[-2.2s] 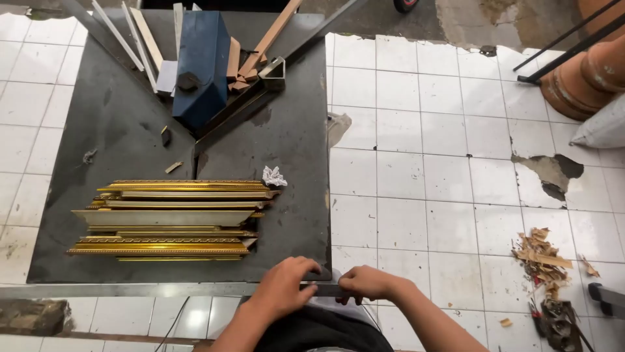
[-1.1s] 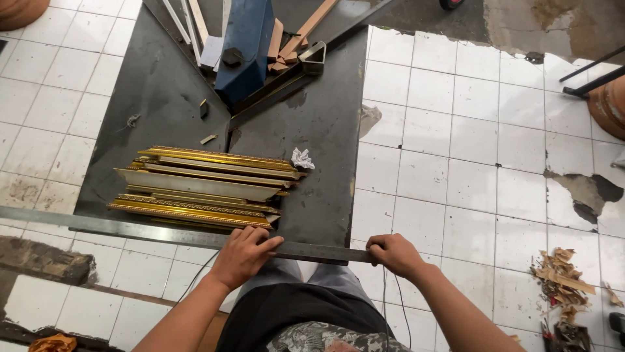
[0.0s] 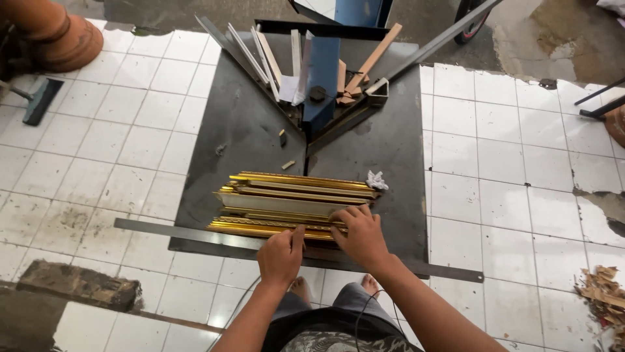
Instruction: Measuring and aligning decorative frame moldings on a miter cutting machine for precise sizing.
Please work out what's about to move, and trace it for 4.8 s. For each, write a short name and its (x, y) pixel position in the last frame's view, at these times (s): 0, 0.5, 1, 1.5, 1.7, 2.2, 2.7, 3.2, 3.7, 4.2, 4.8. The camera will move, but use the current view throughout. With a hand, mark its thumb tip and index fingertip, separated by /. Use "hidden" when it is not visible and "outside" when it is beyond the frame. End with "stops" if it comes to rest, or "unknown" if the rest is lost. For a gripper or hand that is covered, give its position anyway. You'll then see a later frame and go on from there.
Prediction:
short black and gold molding: (342, 126) (342, 126) (342, 126) (335, 129) (334, 129) (333, 128) (334, 125) (336, 107) (333, 125) (324, 147) (215, 158)
left hand: (300, 228)/(298, 253) (289, 190)/(283, 170) (288, 164)/(281, 150) (262, 138)/(266, 128) (267, 140)/(265, 122) (273, 142)/(266, 119) (272, 136)/(266, 115) (276, 118)/(269, 98) (270, 140)/(263, 118) (271, 156)/(265, 142) (210, 140)/(201, 144)
right hand: (333, 229)/(333, 220) (307, 183)/(312, 172) (317, 152)/(321, 151) (336, 129)/(347, 117) (333, 127)/(346, 116) (330, 124)/(341, 113) (329, 126)/(343, 111) (330, 108)/(345, 93) (325, 128)/(339, 114) (339, 153)/(340, 143) (228, 162)/(238, 150)

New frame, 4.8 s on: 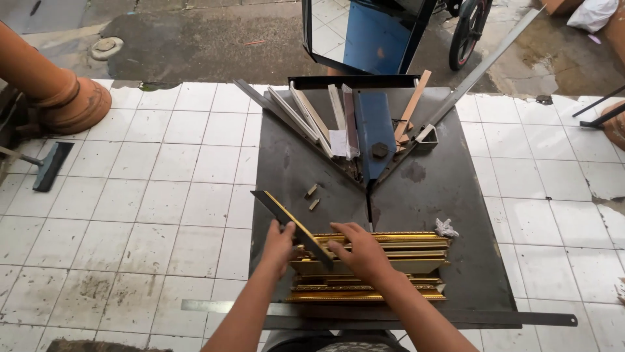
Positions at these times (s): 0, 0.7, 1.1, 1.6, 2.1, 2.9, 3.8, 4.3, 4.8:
short black and gold molding: (293, 229) (276, 203) stops
left hand: (301, 217)/(282, 217) (327, 233)/(323, 222) (362, 280)/(362, 260) (384, 314)/(390, 282) (377, 291)/(381, 281) (370, 317)/(376, 297) (359, 316)/(363, 304) (352, 267)/(350, 259) (351, 218)/(346, 210)
right hand: (330, 241)/(331, 224) (398, 250)/(396, 237) (402, 271)/(398, 256) (462, 276)/(461, 273) (426, 288)/(434, 277) (411, 311)/(413, 306) (408, 301)/(409, 301) (421, 246)/(423, 245) (372, 224)/(369, 218)

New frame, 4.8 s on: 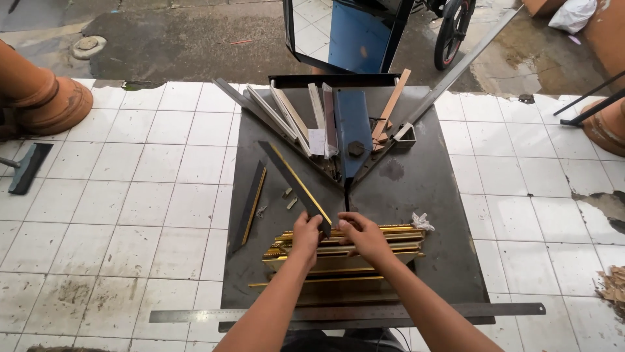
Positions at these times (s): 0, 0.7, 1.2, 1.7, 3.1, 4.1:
black and gold molding: (295, 186) (304, 164) (313, 170) (310, 169) (309, 168) (311, 181)
left hand: (322, 216)/(318, 208) (328, 185)/(308, 166) (330, 187)/(309, 168) (328, 185)/(305, 167) (326, 186)/(316, 167) (316, 183)/(318, 172)
right hand: (339, 222)/(338, 216) (349, 226)/(344, 221) (354, 226)/(350, 223) (377, 190)/(383, 172) (376, 188)/(381, 170) (351, 200)/(356, 212)

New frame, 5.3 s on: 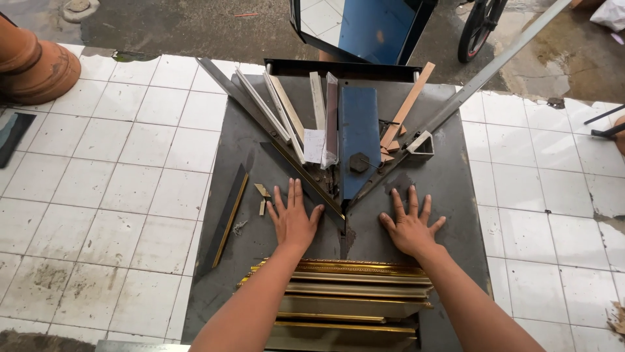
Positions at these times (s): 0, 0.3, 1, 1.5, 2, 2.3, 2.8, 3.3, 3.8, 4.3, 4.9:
black and gold molding: (304, 182) (304, 168) (303, 178) (302, 204) (321, 217) (353, 220) (373, 215) (370, 200) (369, 199) (369, 198) (368, 189)
left hand: (321, 206)/(297, 180) (322, 192)/(299, 167) (321, 201)/(298, 176) (307, 210)/(312, 201) (333, 222)/(330, 213) (325, 229)/(320, 230) (298, 221)/(300, 222) (307, 214)/(295, 190) (307, 213)/(297, 188) (306, 213)/(296, 188) (307, 203)/(297, 179)
right hand: (382, 214)/(394, 192) (382, 201)/(394, 180) (382, 210)/(393, 188) (390, 216)/(388, 210) (389, 211)/(377, 210) (430, 216)/(401, 213) (395, 199)/(399, 203) (374, 215)/(387, 190) (370, 211)/(383, 188) (363, 212)/(390, 185) (373, 195)/(391, 176)

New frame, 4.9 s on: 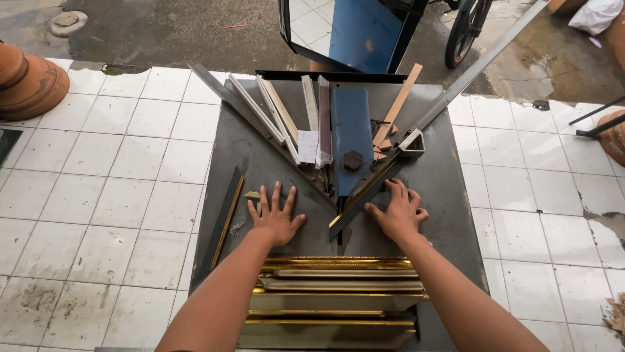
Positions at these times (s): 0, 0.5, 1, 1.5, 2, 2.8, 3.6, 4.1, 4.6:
black and gold molding: (364, 198) (365, 184) (370, 201) (395, 219) (398, 231) (297, 194) (239, 217) stops
small molding offcuts: (253, 197) (253, 197) (253, 197) (289, 222) (284, 218) (269, 228) (243, 250) (499, 262) (513, 219)
left hand: (304, 214)/(293, 190) (306, 200)/(295, 178) (301, 232)/(295, 207) (320, 255)/(308, 220) (303, 248)/(299, 229) (276, 235)/(280, 226) (255, 243)/(254, 228) (487, 251)/(476, 236) (488, 205)/(484, 201)
right hand: (370, 204)/(386, 184) (370, 190)/(386, 171) (378, 216)/(384, 191) (421, 236)/(418, 221) (423, 248)/(417, 232) (296, 227)/(304, 207) (258, 223)/(250, 223) (512, 247)/(491, 243) (518, 207)/(502, 207)

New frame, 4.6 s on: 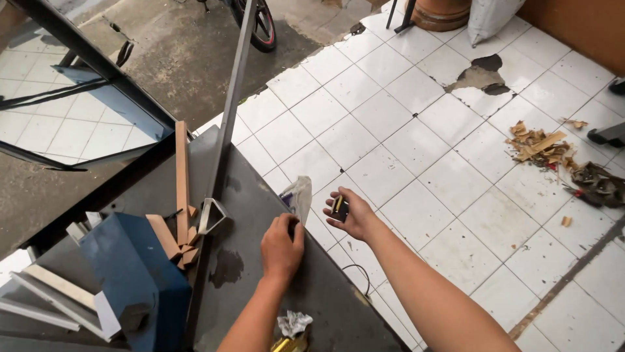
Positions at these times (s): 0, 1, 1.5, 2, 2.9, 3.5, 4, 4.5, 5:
stack of gold frame moldings: (291, 344) (291, 344) (291, 344) outside outside outside outside stops
small molding offcuts: (339, 208) (317, 210) hidden hidden hidden hidden hidden hidden hidden
left hand: (298, 226)/(296, 222) (293, 222)/(292, 223) (279, 316)/(277, 290) outside outside outside outside outside outside
right hand: (341, 188)/(332, 195) (299, 193)/(309, 199) (269, 269)/(273, 257) outside outside outside outside outside outside

